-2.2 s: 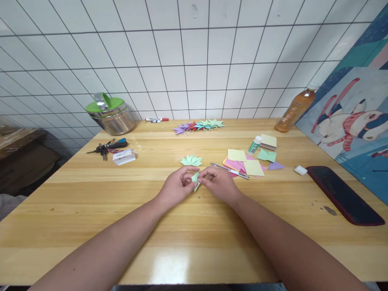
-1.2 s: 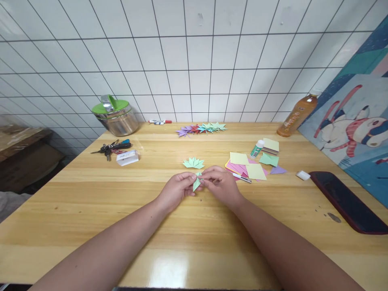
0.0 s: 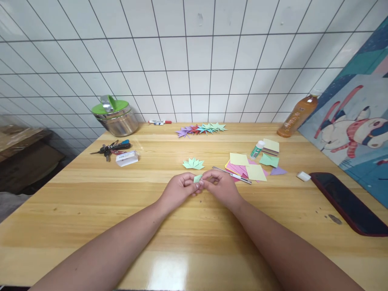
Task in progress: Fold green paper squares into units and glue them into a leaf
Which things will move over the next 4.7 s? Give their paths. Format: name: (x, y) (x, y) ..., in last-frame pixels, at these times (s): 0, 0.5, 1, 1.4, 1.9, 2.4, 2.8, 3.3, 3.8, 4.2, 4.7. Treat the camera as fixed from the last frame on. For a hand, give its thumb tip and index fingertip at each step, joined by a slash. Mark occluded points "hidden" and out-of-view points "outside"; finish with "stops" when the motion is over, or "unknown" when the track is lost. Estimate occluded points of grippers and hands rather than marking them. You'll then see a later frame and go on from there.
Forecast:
right hand: (200, 181)/(201, 180) (201, 180)/(201, 171) (201, 178)/(203, 180) (201, 180)/(204, 183) (204, 176)/(204, 174) (209, 171)/(210, 175) (203, 179)/(203, 176) (204, 180)/(203, 175) (204, 181)/(203, 178) (206, 183)/(203, 184) (204, 182)/(200, 179)

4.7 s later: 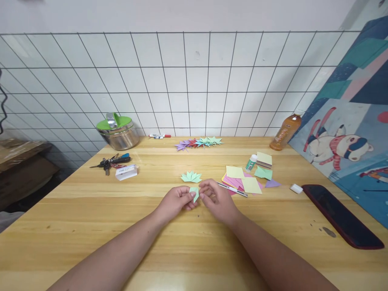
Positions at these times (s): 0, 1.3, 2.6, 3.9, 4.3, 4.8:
left hand: (199, 193)/(196, 200) (195, 191)/(194, 186) (200, 200)/(199, 199) (200, 196)/(198, 198) (201, 200)/(198, 204) (194, 193)/(197, 195)
right hand: (201, 196)/(198, 193) (199, 195)/(203, 199) (201, 195)/(199, 195) (199, 194)/(201, 195) (199, 196)/(200, 196) (206, 187)/(206, 190)

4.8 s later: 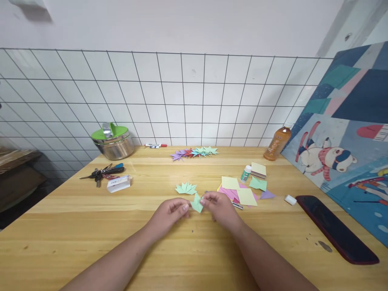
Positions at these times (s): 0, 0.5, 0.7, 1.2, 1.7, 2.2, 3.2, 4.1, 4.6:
small green folded paper unit: (196, 204) (205, 193) stops
green origami leaf: (186, 189) (189, 198) (189, 200) (191, 213) (193, 218) stops
green and white glue stick: (246, 174) (246, 174) (246, 174) (250, 172) (212, 201) (203, 205) (202, 201) (202, 205) (204, 202)
left hand: (189, 206)/(191, 208) (185, 211)/(187, 205) (181, 211)/(187, 207) (186, 212)/(189, 212) (190, 222)/(196, 218) (189, 226)/(198, 216) stops
right hand: (201, 200)/(201, 203) (266, 182)/(285, 173) (262, 183)/(280, 173) (243, 175)/(245, 174) (210, 195)/(211, 198) (200, 203)/(205, 205) (197, 202)/(202, 201) (197, 207)/(202, 206) (197, 203)/(202, 200)

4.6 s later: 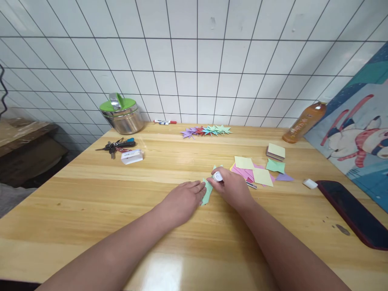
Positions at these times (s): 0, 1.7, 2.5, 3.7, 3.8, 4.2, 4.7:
small green folded paper unit: (216, 168) (216, 168) (216, 168) (222, 174) (220, 179) (215, 188) (212, 189)
green and white glue stick: (217, 178) (282, 150) (267, 154) stops
right hand: (210, 179)/(214, 177) (275, 154)/(283, 149) (271, 158)/(271, 148) (222, 173)/(224, 173) (221, 178)/(224, 177) (215, 186)/(219, 184) (215, 186)/(220, 189)

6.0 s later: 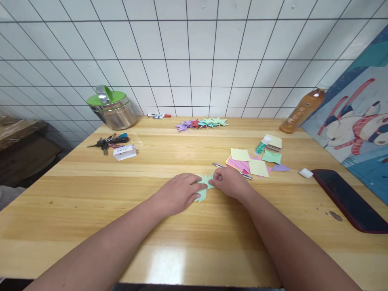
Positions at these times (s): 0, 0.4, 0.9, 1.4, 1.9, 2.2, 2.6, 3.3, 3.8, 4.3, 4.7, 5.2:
small green folded paper unit: (208, 181) (208, 182) (208, 181) (209, 183) (209, 184) (210, 185) (205, 170) (199, 174) (196, 177) (196, 176) (212, 165) (203, 172)
green origami leaf: (202, 191) (202, 192) (202, 192) (202, 192) (202, 192) (200, 192) (197, 168) (190, 171) (189, 176) (190, 175) (202, 161) (195, 168)
left hand: (200, 194)/(208, 188) (199, 194)/(208, 189) (199, 194)/(207, 190) (199, 195)/(209, 190) (200, 195)/(209, 190) (203, 193)/(209, 188) (188, 168)/(180, 147) (196, 176)/(186, 150) (198, 180)/(192, 154) (197, 179)/(196, 159) (192, 169)/(193, 164) (197, 173)/(194, 167)
right hand: (211, 181)/(217, 184) (212, 182)/(218, 184) (207, 181)/(213, 174) (208, 176)/(215, 174) (208, 175)/(214, 174) (215, 179)/(214, 178) (214, 169)/(214, 169) (210, 172)/(210, 173) (202, 179)/(200, 178) (201, 179)/(198, 177) (214, 163)/(216, 166) (203, 168)/(206, 171)

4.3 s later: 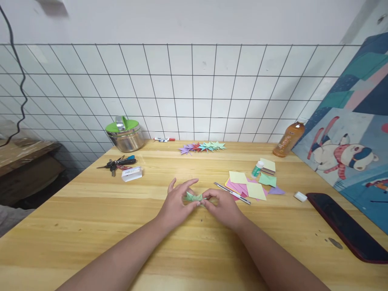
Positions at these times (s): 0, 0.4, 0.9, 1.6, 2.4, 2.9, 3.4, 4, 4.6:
small green folded paper unit: (199, 198) (213, 188) (205, 194) (204, 201) (200, 192) (203, 197) (204, 206) (200, 194) (207, 191)
green origami leaf: (193, 197) (204, 184) (197, 190) (196, 196) (191, 188) (194, 192) (197, 198) (193, 190) (200, 190)
left hand: (200, 201)/(198, 181) (195, 191)/(196, 186) (200, 195)/(197, 189) (201, 201)/(195, 188) (195, 189)/(188, 181) (198, 195)/(192, 182) (201, 203)/(197, 186) (198, 193)/(187, 175) (197, 191)/(193, 182)
right hand: (204, 201)/(200, 199) (215, 186)/(217, 188) (205, 190)/(208, 193) (203, 197)/(204, 194) (206, 192)/(205, 190) (211, 191)/(207, 181) (207, 197)/(202, 183) (208, 193)/(209, 179) (210, 189)/(211, 190)

